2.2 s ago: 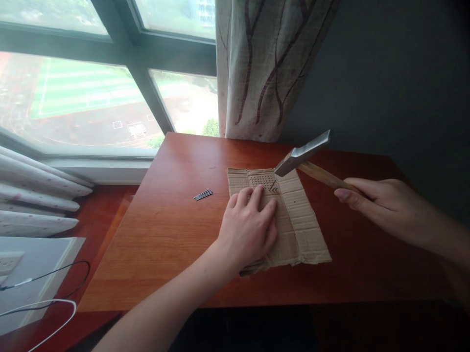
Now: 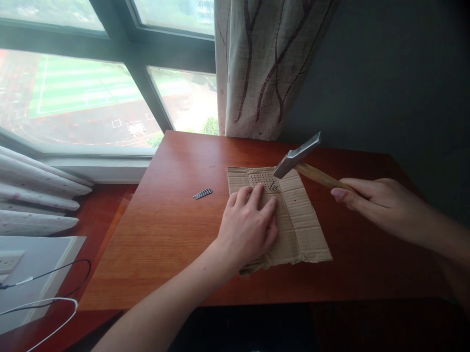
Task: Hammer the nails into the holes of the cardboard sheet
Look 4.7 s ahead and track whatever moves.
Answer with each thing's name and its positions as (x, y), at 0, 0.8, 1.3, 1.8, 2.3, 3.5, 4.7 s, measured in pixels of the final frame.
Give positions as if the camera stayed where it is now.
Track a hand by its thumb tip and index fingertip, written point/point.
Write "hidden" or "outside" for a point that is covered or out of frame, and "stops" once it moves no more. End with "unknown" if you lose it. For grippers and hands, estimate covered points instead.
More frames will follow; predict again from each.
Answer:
wooden-handled hammer: (311, 172) (311, 171) (309, 172) (308, 172) (302, 181) hidden (392, 149)
left hand: (272, 218)/(275, 202) (271, 220)/(275, 202) (271, 219)/(275, 202) (271, 219)/(275, 201) (272, 219)/(275, 201) (271, 213)/(274, 199) (206, 196)/(204, 198)
right hand: (330, 194)/(355, 208) (330, 194)/(354, 207) (328, 193)/(351, 207) (327, 194)/(351, 209) (323, 200)/(342, 213) unknown

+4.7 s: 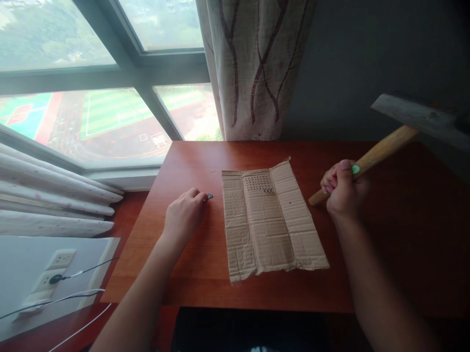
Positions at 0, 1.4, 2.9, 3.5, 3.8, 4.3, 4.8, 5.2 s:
wooden-handled hammer: (395, 141) (401, 140) (399, 140) (399, 140) (398, 140) (389, 139) (311, 173) (295, 174)
small metal nail: (206, 197) (203, 184) (261, 186) stops
left hand: (205, 200)/(205, 202) (204, 190)/(202, 190) (256, 188)/(260, 188) stops
right hand: (342, 159)/(340, 181) (346, 158)/(342, 181) (345, 157)/(340, 181) (347, 158)/(339, 181) (343, 158)/(339, 181) (340, 159)/(336, 178) (338, 192)/(357, 206) (323, 192)/(350, 206)

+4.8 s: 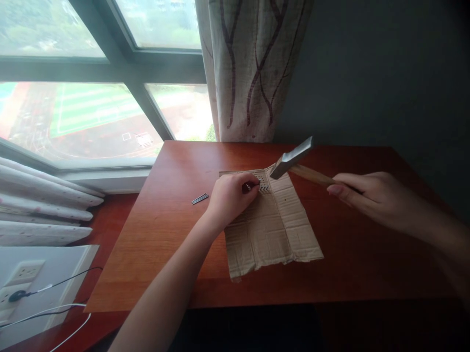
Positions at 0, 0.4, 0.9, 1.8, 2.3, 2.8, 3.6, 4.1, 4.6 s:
wooden-handled hammer: (304, 172) (290, 172) (290, 171) (301, 172) (295, 173) (291, 176) (290, 173) (287, 172) (283, 181)
left hand: (254, 187)/(258, 189) (255, 187)/(258, 189) (254, 187)/(258, 188) (257, 208)/(259, 199) (257, 212)/(263, 202) stops
right hand: (329, 188)/(344, 201) (317, 188)/(339, 201) (313, 187)/(337, 201) (321, 190)/(347, 205) (313, 192)/(340, 205) (309, 194)/(336, 207) (309, 192)/(338, 205) (306, 191)/(334, 205) (303, 193)/(329, 208)

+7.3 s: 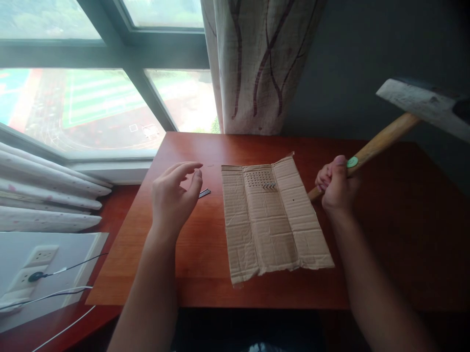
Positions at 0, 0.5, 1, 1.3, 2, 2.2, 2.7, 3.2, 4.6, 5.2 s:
small metal nail: hidden hidden hidden (203, 191) (232, 174) (263, 175) (260, 180) stops
left hand: (200, 173)/(203, 168) (200, 192)/(201, 194) (200, 192)/(203, 195) (199, 190)/(199, 195) (235, 181)/(232, 176) (260, 180)/(260, 178) (256, 181)/(259, 181) stops

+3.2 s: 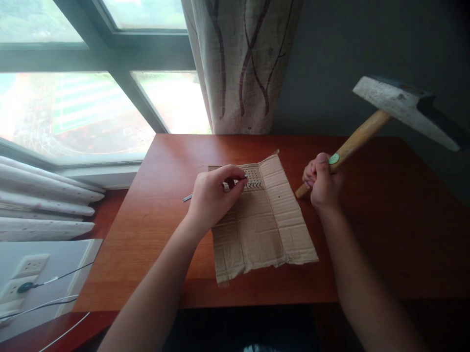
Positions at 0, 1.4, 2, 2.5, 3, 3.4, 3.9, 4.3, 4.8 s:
wooden-handled hammer: (369, 127) (369, 127) (366, 128) (367, 127) (365, 128) (361, 129) (307, 154) (291, 159) (280, 171)
right hand: (323, 153)/(319, 175) (323, 154)/(318, 175) (322, 154)/(316, 175) (322, 154)/(317, 177) (321, 154)/(317, 177) (318, 155)/(314, 175) (323, 181)/(352, 196) (318, 185)/(351, 198) (312, 188)/(343, 202)

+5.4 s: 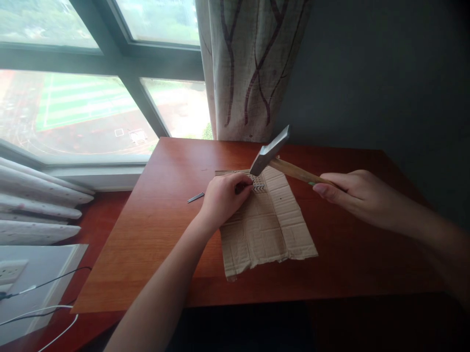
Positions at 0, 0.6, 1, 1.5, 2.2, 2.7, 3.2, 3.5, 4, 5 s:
wooden-handled hammer: (286, 168) (281, 176) (290, 171) (296, 168) (297, 169) (297, 169) (295, 170) (296, 168) (287, 176) (280, 176)
left hand: (249, 187)/(251, 187) (247, 188)/(251, 188) (245, 198)/(250, 194) (227, 209)/(216, 205) (227, 198)/(220, 199) (227, 197)/(218, 198) (223, 201)/(216, 205) (250, 218)/(254, 209) (264, 224)/(265, 210) (262, 224)/(264, 209)
right hand: (311, 188)/(336, 202) (307, 193)/(332, 206) (315, 191)/(340, 205) (315, 191)/(330, 207) (315, 193)/(324, 207) (316, 193)/(323, 206) (315, 192)/(323, 206) (314, 191)/(323, 205) (310, 197)/(333, 212) (305, 195)/(330, 210)

